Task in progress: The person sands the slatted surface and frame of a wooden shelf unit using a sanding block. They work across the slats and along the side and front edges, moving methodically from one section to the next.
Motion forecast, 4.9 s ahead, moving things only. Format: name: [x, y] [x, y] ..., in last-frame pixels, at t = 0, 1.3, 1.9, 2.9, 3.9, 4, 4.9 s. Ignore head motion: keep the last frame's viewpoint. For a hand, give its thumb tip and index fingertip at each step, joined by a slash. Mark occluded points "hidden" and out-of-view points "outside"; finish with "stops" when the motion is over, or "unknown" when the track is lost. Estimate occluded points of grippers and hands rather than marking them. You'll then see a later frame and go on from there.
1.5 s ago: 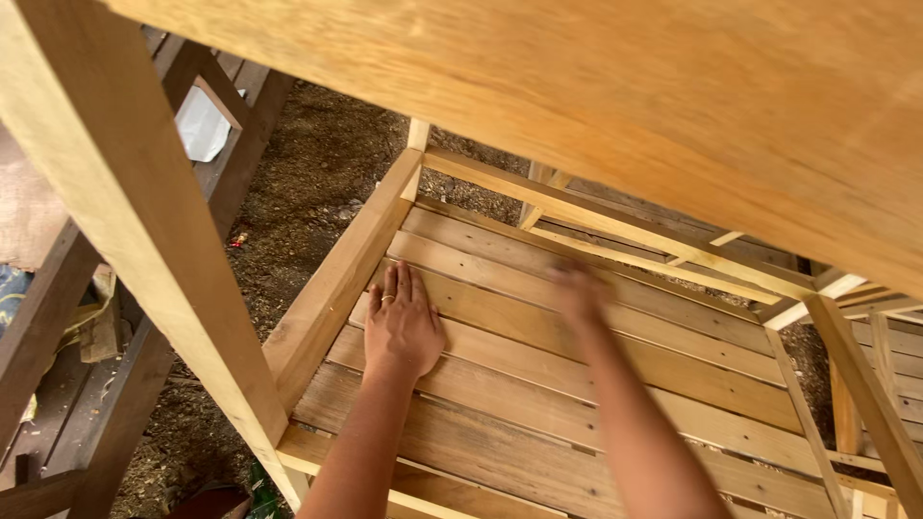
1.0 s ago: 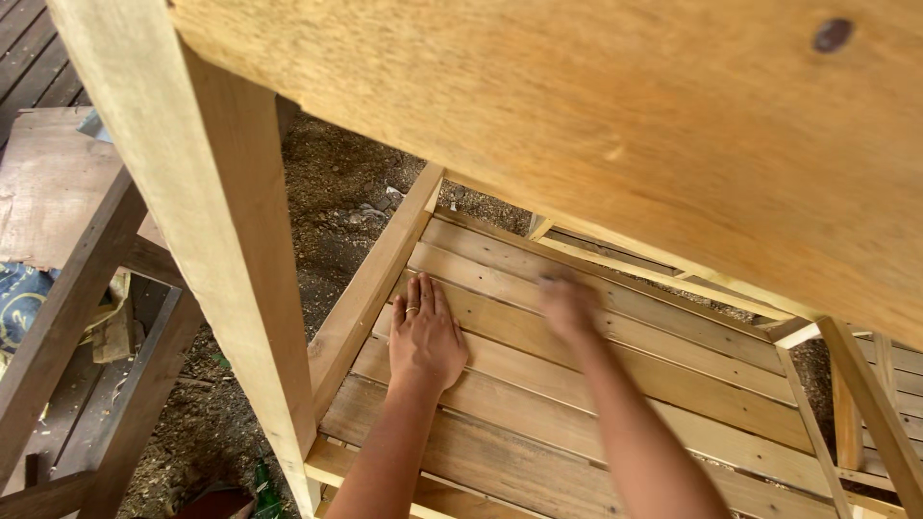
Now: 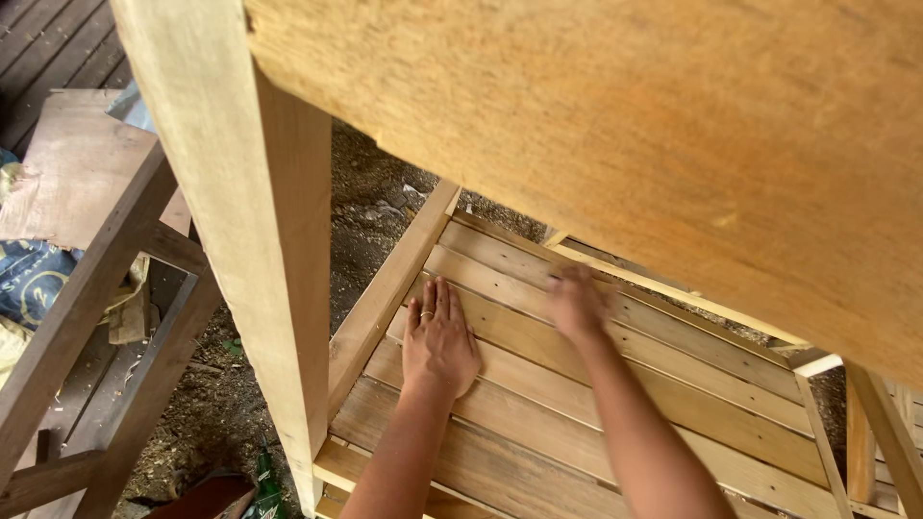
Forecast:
folded yellow and black sandpaper: [583, 285] [532, 299] [636, 340] [590, 414] outside outside outside
left hand: [467, 324]/[446, 281] [463, 323]/[442, 276] [458, 323]/[441, 276] [482, 462]/[485, 412] outside outside outside
right hand: [550, 282]/[558, 273] [525, 315]/[517, 295] [620, 357]/[613, 335] [568, 434]/[557, 412] outside outside outside

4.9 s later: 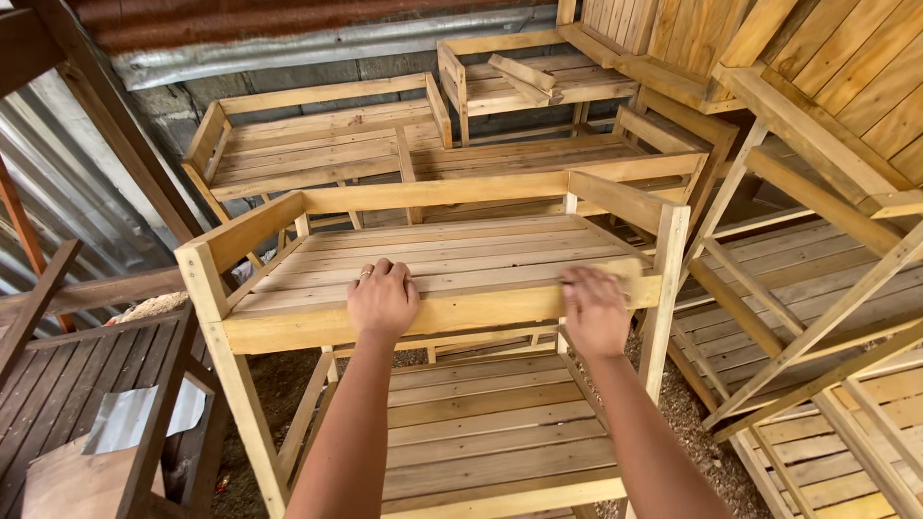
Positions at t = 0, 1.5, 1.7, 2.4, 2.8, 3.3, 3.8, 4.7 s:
folded yellow and black sandpaper: [606, 278] [506, 295] [609, 280] [372, 275] [284, 288] [295, 314] [339, 317] [399, 314]
left hand: [407, 283]/[403, 280] [422, 285]/[416, 279] [428, 283]/[426, 277] [370, 263]/[380, 256] [273, 295]/[281, 268] [311, 329]/[318, 285] [335, 342]/[351, 296] [391, 339]/[398, 294]
right hand: [557, 281]/[554, 274] [472, 301]/[470, 296] [573, 289]/[575, 294] [390, 239]/[372, 246] [465, 255]/[469, 254] [473, 272]/[474, 280] stops

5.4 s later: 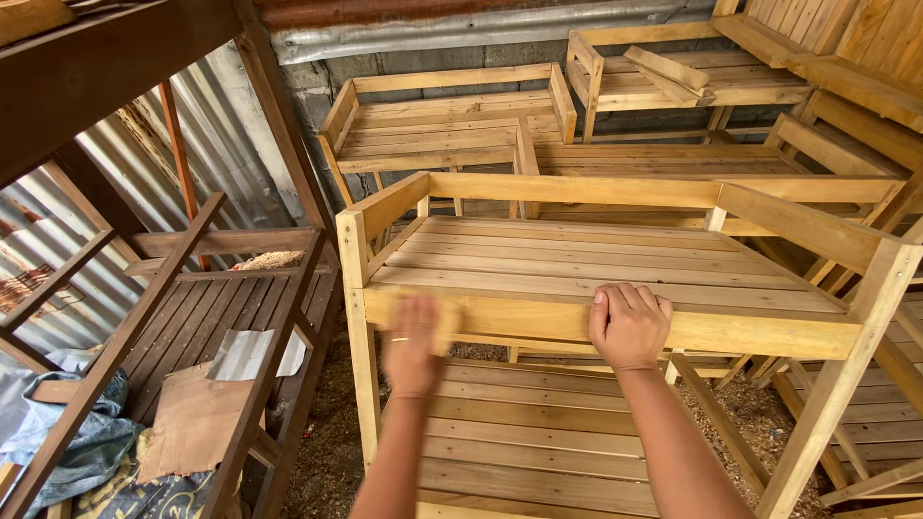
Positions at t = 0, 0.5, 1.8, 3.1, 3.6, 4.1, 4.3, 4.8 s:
folded yellow and black sandpaper: [424, 317] [479, 315] [385, 307] [521, 313] [525, 267] [539, 274] stops
left hand: [430, 338]/[438, 298] [466, 342]/[485, 300] [412, 323]/[406, 282] [531, 337]/[535, 294] [529, 292]/[533, 255] [535, 297]/[543, 263] stops
right hand: [604, 292]/[600, 299] [605, 292]/[601, 297] [597, 304]/[595, 300] [584, 311]/[587, 303] [585, 311]/[587, 307] [592, 321]/[595, 315] [591, 320]/[592, 316] [602, 295]/[604, 298]

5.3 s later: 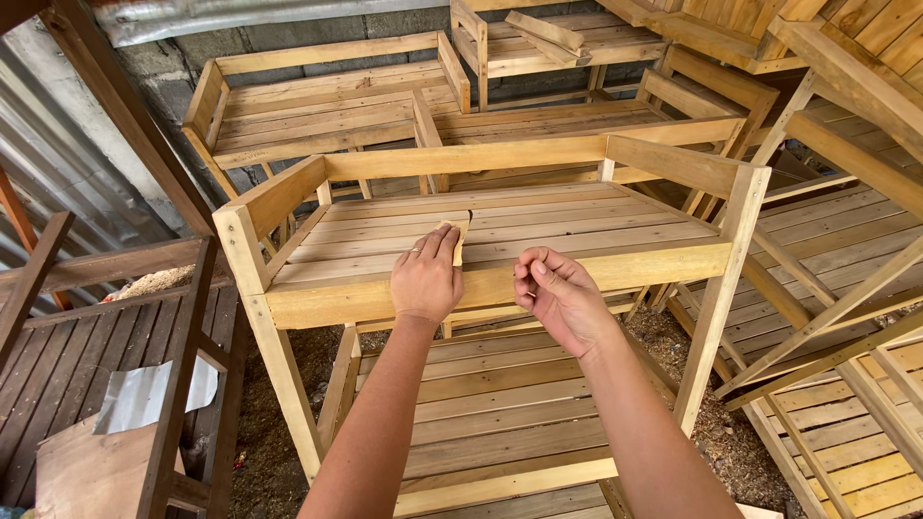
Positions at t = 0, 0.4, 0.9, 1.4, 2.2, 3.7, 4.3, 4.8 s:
folded yellow and black sandpaper: [450, 238] [450, 237] [450, 237] [452, 238] [593, 261] [507, 264] [508, 277] [504, 270]
left hand: [450, 263]/[452, 229] [451, 264]/[453, 229] [451, 262]/[452, 228] [451, 253]/[453, 227] [428, 244]/[425, 232] [422, 263]/[426, 242] stops
right hand: [535, 262]/[525, 266] [541, 261]/[541, 274] [537, 257]/[532, 277] [560, 249]/[538, 284] [555, 256]/[561, 241] [502, 288]/[502, 275] [499, 288]/[498, 265] [501, 287]/[500, 264]

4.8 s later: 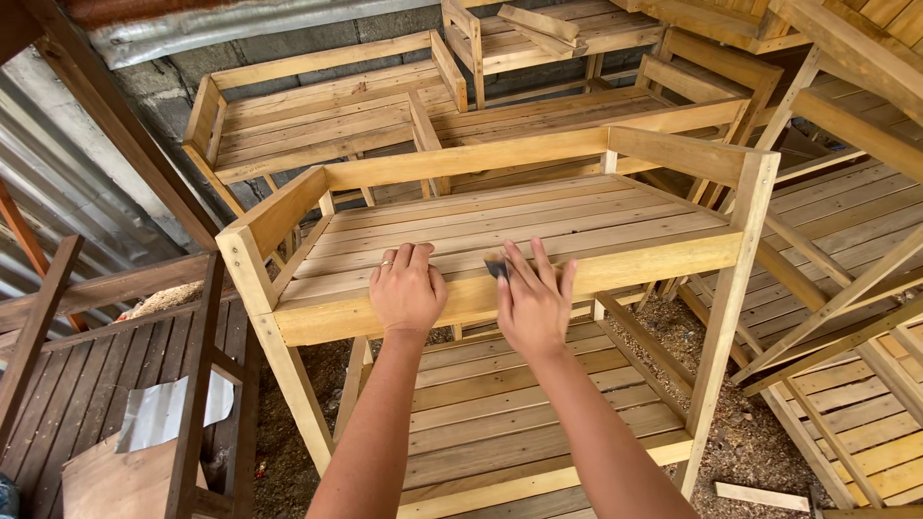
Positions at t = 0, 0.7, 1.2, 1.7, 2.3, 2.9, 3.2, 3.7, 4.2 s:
folded yellow and black sandpaper: [511, 268] [482, 295] [482, 315] [612, 273] [685, 276] [687, 288] [617, 288] [688, 268] [720, 252]
left hand: [424, 268]/[429, 252] [421, 274]/[428, 256] [420, 282]/[430, 264] [428, 286]/[439, 273] [435, 293]/[447, 282] [419, 288]/[432, 282] [513, 272]/[531, 261] [652, 224]/[678, 211] [717, 239]/[689, 268]
right hand: [508, 286]/[506, 263] [476, 317]/[467, 286] [486, 331]/[473, 314] [620, 287]/[605, 266] [660, 287]/[674, 274] [655, 298]/[651, 280] [631, 306]/[615, 285] [684, 287]/[689, 268] [744, 277]/[751, 230]

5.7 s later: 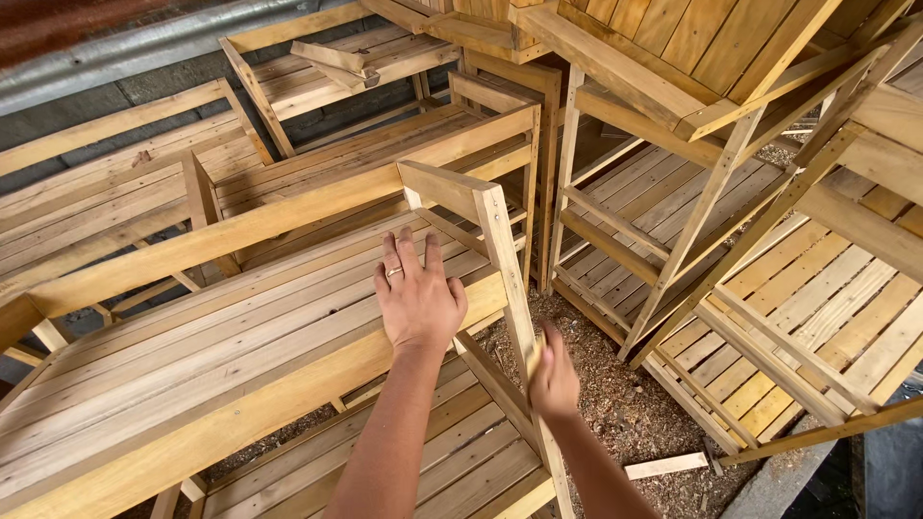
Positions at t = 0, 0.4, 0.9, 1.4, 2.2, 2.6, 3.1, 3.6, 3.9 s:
folded yellow and black sandpaper: [537, 360] [475, 186] [506, 226] [513, 287] [542, 411] [497, 222] [510, 281] [514, 304] [531, 396]
left hand: [448, 281]/[425, 234] [447, 281]/[428, 245] [446, 280]/[429, 255] [446, 282]/[431, 267] [448, 284]/[434, 271] stops
right hand: [548, 339]/[543, 313] [486, 194]/[506, 153] [508, 243]/[528, 198] [527, 288]/[529, 264] [546, 381]/[542, 361] [511, 232]/[516, 206] [523, 289]/[516, 298] [517, 334]/[523, 304] [530, 380]/[533, 357]

